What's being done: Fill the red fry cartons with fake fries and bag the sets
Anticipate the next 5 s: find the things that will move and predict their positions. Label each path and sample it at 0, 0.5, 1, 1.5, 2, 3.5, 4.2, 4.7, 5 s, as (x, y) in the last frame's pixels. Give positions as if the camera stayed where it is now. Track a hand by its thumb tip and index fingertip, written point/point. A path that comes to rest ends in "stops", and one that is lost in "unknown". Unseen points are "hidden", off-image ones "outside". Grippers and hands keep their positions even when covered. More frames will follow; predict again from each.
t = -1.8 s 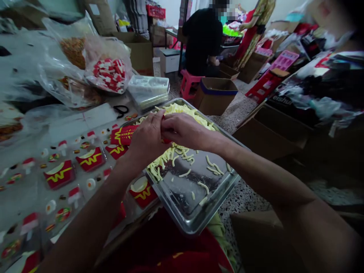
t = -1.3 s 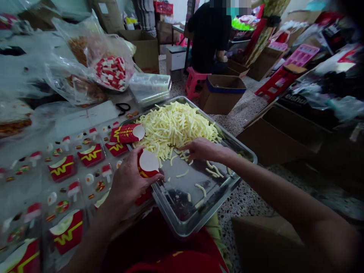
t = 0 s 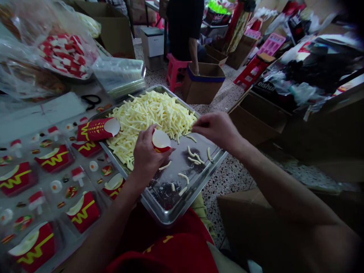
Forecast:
red fry carton: (161, 143) (136, 154) (126, 161) (132, 173) (150, 181) (68, 201) (76, 214) (103, 221) (76, 226)
left hand: (173, 148)/(157, 126) (153, 158)/(134, 135) (146, 165)/(125, 139) (147, 176)/(129, 150) (157, 185)/(145, 162) (106, 187)/(67, 171) (109, 203)/(76, 184) (127, 218)/(103, 191) (107, 212)/(80, 198)
right hand: (190, 133)/(190, 134) (196, 157)/(199, 159) (196, 155)/(193, 154) (181, 158)/(178, 160) (161, 170)/(156, 169) (167, 154)/(156, 155) (163, 183)/(160, 182) (148, 190)/(148, 193) (90, 211)/(90, 218)

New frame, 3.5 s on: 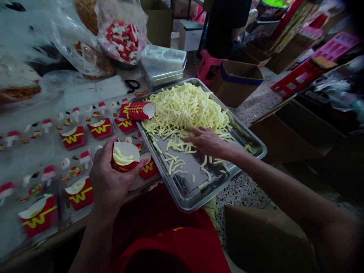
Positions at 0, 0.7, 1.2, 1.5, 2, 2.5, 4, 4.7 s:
stack of red fry cartons: (138, 111) (138, 111) (138, 111) (138, 111) (138, 111) (138, 111) (131, 113) (130, 115)
red fry carton: (125, 158) (127, 171) (141, 183) (127, 178) (5, 194) (31, 154) (37, 153) (37, 153)
red fry carton: hidden hidden hidden hidden hidden hidden (145, 106) (140, 127)
left hand: (144, 158)/(120, 136) (143, 173)/(123, 149) (154, 191)/(139, 162) (139, 180)/(122, 161) (34, 195)/outside (41, 157)/(38, 147) (147, 120)/(149, 98) (150, 139)/(134, 114)
right hand: (195, 145)/(184, 144) (185, 171)/(183, 170) (173, 173)/(174, 175) (129, 175)/(127, 180) (22, 189)/(9, 190) (41, 152)/(35, 154) (152, 106)/(154, 109) (177, 145)/(176, 144)

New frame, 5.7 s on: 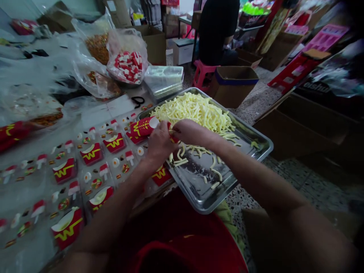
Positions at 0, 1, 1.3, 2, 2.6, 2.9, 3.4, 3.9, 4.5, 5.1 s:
red fry carton: (172, 134) (146, 146) (144, 149) (156, 162) (180, 178) (167, 176) (150, 168) (159, 166) (151, 160) (38, 193)
left hand: (176, 141)/(171, 128) (156, 154)/(142, 135) (155, 158)/(141, 137) (165, 172)/(153, 150) (174, 185)/(183, 164) (171, 184)/(174, 160) (156, 175)/(147, 152) (166, 174)/(157, 151) (159, 166)/(146, 147) (55, 195)/(21, 186)

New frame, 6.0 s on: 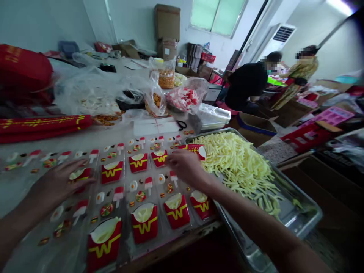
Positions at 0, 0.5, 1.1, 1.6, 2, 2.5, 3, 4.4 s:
red fry carton: hidden hidden (214, 153) (220, 150) (236, 161) (240, 183) (252, 213) (254, 188)
left hand: (91, 175)/(89, 161) (202, 158)/(206, 147) (218, 163)/(220, 145) (225, 160)/(225, 143) (237, 172)/(240, 141) (244, 192)/(239, 162) (253, 222)/(249, 193) (262, 199)/(253, 176)
right hand: (166, 160)/(165, 163) (201, 152)/(200, 153) (217, 157)/(213, 160) (223, 156)/(221, 158) (242, 164)/(238, 165) (285, 208)/(266, 206) (276, 213)/(268, 210) (272, 185)/(272, 183)

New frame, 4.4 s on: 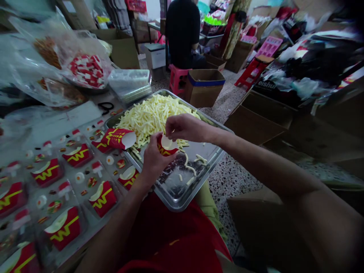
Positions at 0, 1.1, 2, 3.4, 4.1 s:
red fry carton: (167, 146) (157, 147) (173, 170) (135, 178) (143, 173)
left hand: (177, 152)/(164, 135) (166, 153)/(154, 134) (173, 178)/(171, 157) (148, 182)/(129, 161) (153, 177)/(138, 157)
right hand: (172, 137)/(171, 135) (201, 155)/(203, 153) (178, 164)/(176, 162) (178, 150)/(182, 148) (162, 154)/(159, 153)

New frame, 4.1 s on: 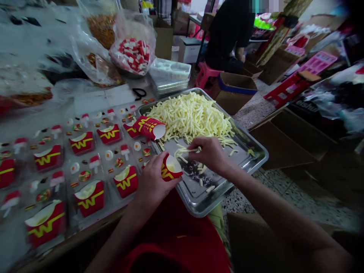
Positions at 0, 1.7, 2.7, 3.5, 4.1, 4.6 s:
stack of red fry cartons: (149, 127) (149, 127) (149, 127) (149, 127) (141, 124) (145, 121)
red fry carton: (171, 168) outside outside hidden hidden hidden
red fry carton: hidden hidden hidden hidden (153, 128) (170, 124)
left hand: (179, 175)/(169, 152) outside outside unknown
right hand: (190, 154)/(188, 152) outside outside/(5, 181) (170, 119)/(170, 121) (158, 132)/(159, 136) (209, 137)/(206, 140)

